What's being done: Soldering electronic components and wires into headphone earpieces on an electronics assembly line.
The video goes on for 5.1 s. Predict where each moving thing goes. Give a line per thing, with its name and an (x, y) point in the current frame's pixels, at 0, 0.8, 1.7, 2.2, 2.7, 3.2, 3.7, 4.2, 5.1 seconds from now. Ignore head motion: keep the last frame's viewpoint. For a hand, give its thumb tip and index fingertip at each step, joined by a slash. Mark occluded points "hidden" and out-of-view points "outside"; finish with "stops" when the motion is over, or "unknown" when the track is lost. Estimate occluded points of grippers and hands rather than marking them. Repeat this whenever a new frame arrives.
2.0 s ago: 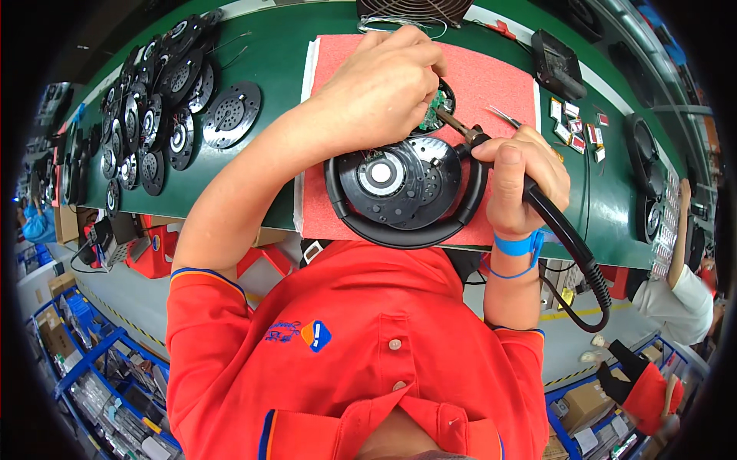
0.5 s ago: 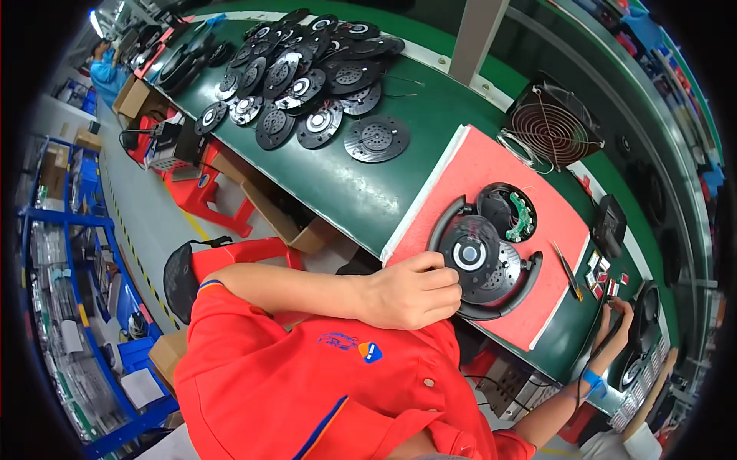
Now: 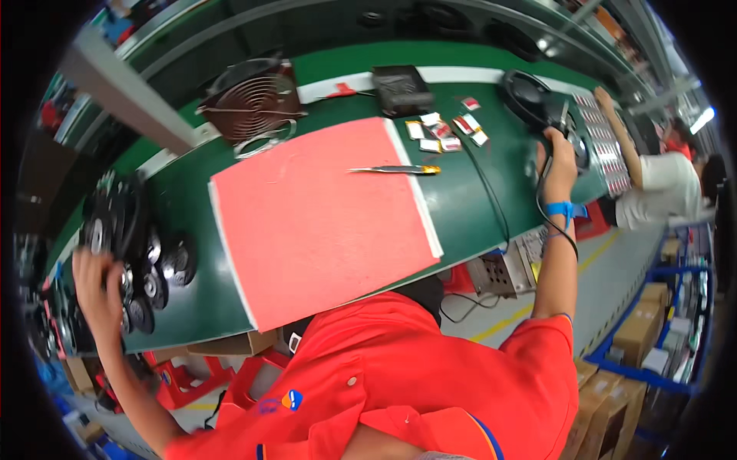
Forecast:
soldering iron: (557, 138) (558, 98) (434, 174) (470, 181) (440, 171) (470, 168) (392, 188) (337, 186) (331, 203)
metal tweezers: (397, 170) (397, 170) (397, 170) (397, 170) (386, 157) (412, 175) stops
black headphones with silver speaker driver: (117, 219) (128, 141) hidden hidden hidden hidden hidden hidden hidden
black headphones: (532, 100) (529, 87) (293, 253) (330, 240) (330, 243) (327, 247) (317, 241) (331, 236) (320, 240)
black perforated speaker disc: (132, 237) (132, 237) (132, 237) (132, 237) (132, 237) (132, 237) (132, 237) (132, 237) (188, 222)
left hand: (113, 269)/(106, 265) (159, 205)/(150, 205) (250, 314)/(226, 283) (343, 322)/(320, 297) (305, 208)/(298, 195) (297, 214)/(293, 210) (297, 233)/(294, 218) (169, 261)/(162, 254) (138, 215)/(144, 215)
right hand: (543, 145)/(550, 131) (557, 107)/(552, 92) (430, 188)/(422, 179) (471, 186)/(455, 177) (427, 182)/(423, 174) (456, 179)/(451, 165) (385, 206)/(378, 200) (335, 203)/(319, 198) (319, 214)/(310, 204)

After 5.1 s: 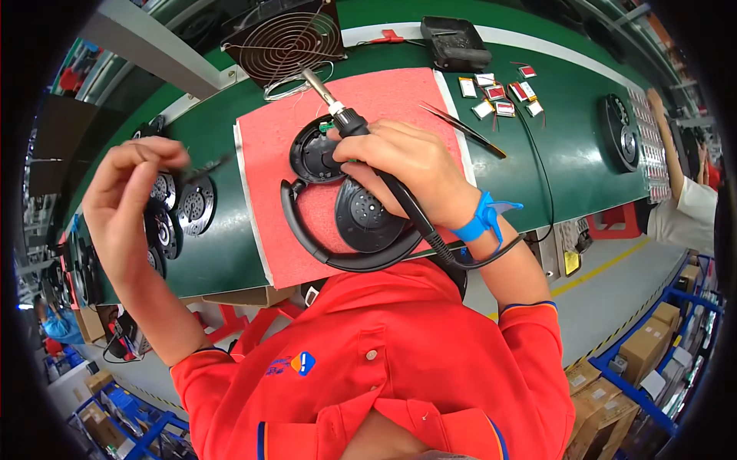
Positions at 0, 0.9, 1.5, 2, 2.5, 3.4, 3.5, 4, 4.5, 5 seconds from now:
soldering iron: (371, 155) (407, 111) (407, 109) (402, 104) (401, 110) (474, 127) (474, 127) (441, 148) (437, 150) (435, 149)
metal tweezers: (464, 130) (464, 130) hidden hidden hidden (449, 116) (449, 113) (398, 140) (394, 145) (391, 144)
black perforated speaker disc: (205, 170) (311, 233) (306, 236) (308, 228) (311, 228) (314, 231) stops
left hand: (148, 164)/(155, 164) (357, 146)/(362, 145) (349, 136)/(357, 138) (345, 140)/(347, 133) (346, 133)/(351, 131) (347, 140)/(350, 140) (347, 141)/(349, 142) (350, 135)/(356, 138) stops
right hand: (356, 167)/(348, 155) (373, 142)/(377, 115) (370, 143)/(373, 110) (368, 136)/(370, 102) (366, 141)/(369, 100) (476, 133)/(465, 118) (476, 134)/(463, 120) (426, 150)/(421, 147) (418, 158)/(412, 150) (416, 158)/(410, 151)

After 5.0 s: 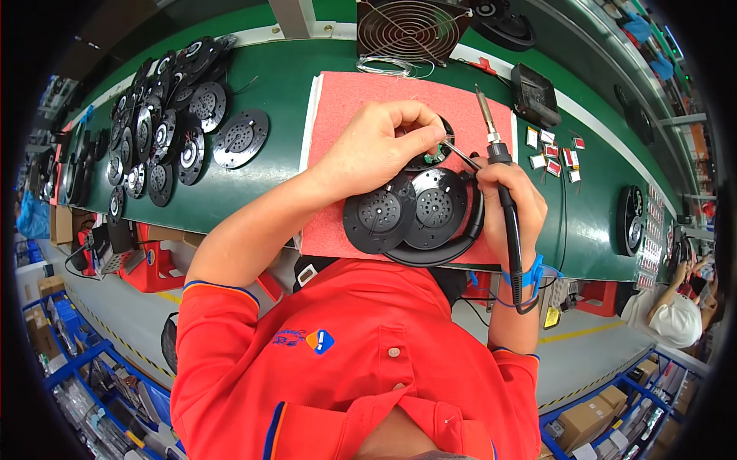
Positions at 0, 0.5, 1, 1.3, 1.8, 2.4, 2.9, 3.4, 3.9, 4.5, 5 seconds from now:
soldering iron: (502, 178) (505, 178) (503, 181) (535, 184) (518, 182) (506, 197) (506, 199) (510, 198) (515, 200) (519, 202) (514, 205)
metal tweezers: (468, 159) (470, 159) (469, 161) (510, 164) (506, 165) stops
left hand: (441, 132)/(439, 140) (440, 134)/(438, 142) (440, 136)/(436, 142) (426, 131)/(420, 125) (419, 130)/(413, 129) stops
right hand: (480, 179)/(484, 171) (483, 177)/(488, 170) (482, 179)/(487, 176) (522, 178)/(523, 172) (508, 190)/(503, 166) (499, 173)/(482, 177) (494, 171)/(481, 176) (507, 174)/(486, 177) (514, 176)/(492, 179) (522, 179)/(499, 182) (510, 179)/(491, 184)

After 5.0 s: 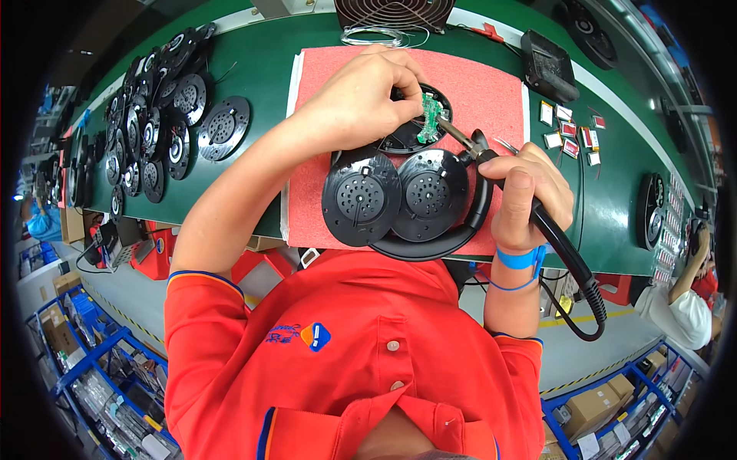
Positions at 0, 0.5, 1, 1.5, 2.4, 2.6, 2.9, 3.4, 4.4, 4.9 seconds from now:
soldering iron: (521, 195) (514, 191) (521, 185) (529, 160) (508, 137) (491, 132) (481, 134) (518, 173) (509, 190) (517, 192)
left hand: (413, 107)/(409, 104) (412, 108)/(406, 107) (418, 107)/(413, 104) (426, 108)/(420, 105) (426, 114)/(422, 109) (428, 116)/(423, 110) (428, 116)/(424, 111) (417, 114)/(415, 110) stops
right hand: (516, 166)/(495, 168) (491, 157)/(484, 165) (504, 159)/(497, 161) (526, 179)/(513, 129) (479, 134)/(482, 128) (461, 126)/(467, 120) (455, 129)/(457, 119) (534, 183)/(499, 145) (505, 166)/(480, 164) (529, 181)/(491, 168)

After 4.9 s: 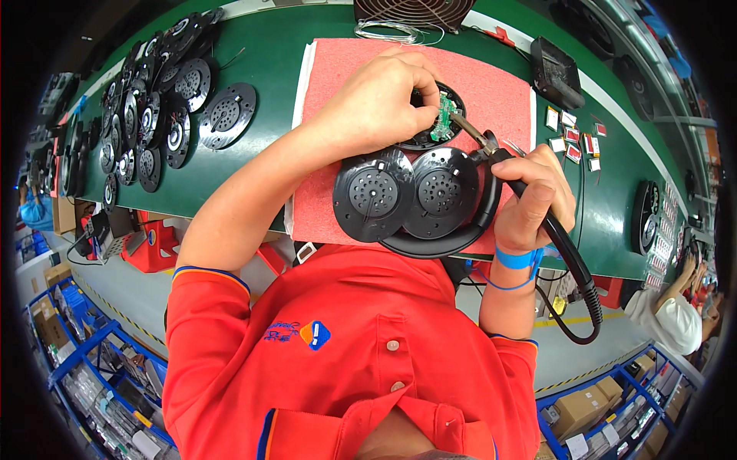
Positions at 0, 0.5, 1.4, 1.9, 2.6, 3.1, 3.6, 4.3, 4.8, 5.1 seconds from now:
soldering iron: (529, 193) (526, 192) (526, 193) (525, 195) (519, 196) (520, 199) (526, 199) (522, 200) (520, 198) (528, 170)
right hand: (543, 184)/(502, 169) (538, 181)/(498, 169) (539, 181)/(498, 167) (537, 184)/(498, 168) (516, 171)/(487, 167) (516, 176)/(489, 172) (531, 185)/(497, 172) (522, 177)/(490, 172) (518, 173)/(491, 171) (549, 180)/(511, 163)

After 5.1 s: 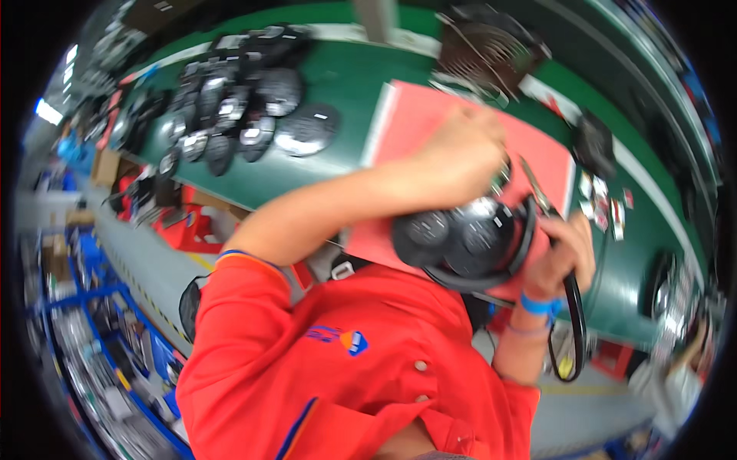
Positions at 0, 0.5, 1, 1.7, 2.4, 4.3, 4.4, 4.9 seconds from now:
soldering iron: (558, 230) (650, 292) (645, 330) (633, 308) (599, 259) (581, 241) (572, 234) (492, 197)
black headphones: (472, 224) (460, 213) (373, 143) hidden hidden hidden hidden hidden
black headphones: (660, 285) (665, 276) (658, 298) (676, 254) (460, 190) (464, 206) (441, 212) (436, 219)
black perforated speaker disc: (423, 236) (421, 211) (310, 136) hidden hidden hidden hidden hidden
left hand: (481, 169)/(484, 165) (412, 291)/(435, 279) (310, 215)/(319, 204) (384, 43)/(385, 37) (411, 165)/(411, 142) (480, 175)/(486, 170) (460, 191)/(463, 182) (328, 83)/(328, 75)
right hand: (573, 240)/(546, 223) (654, 265)/(658, 260) (649, 305)/(661, 301) (679, 319)/(686, 327) (568, 245)/(584, 248) (571, 234)/(573, 220) (556, 226)/(558, 215) (479, 212)/(473, 200)

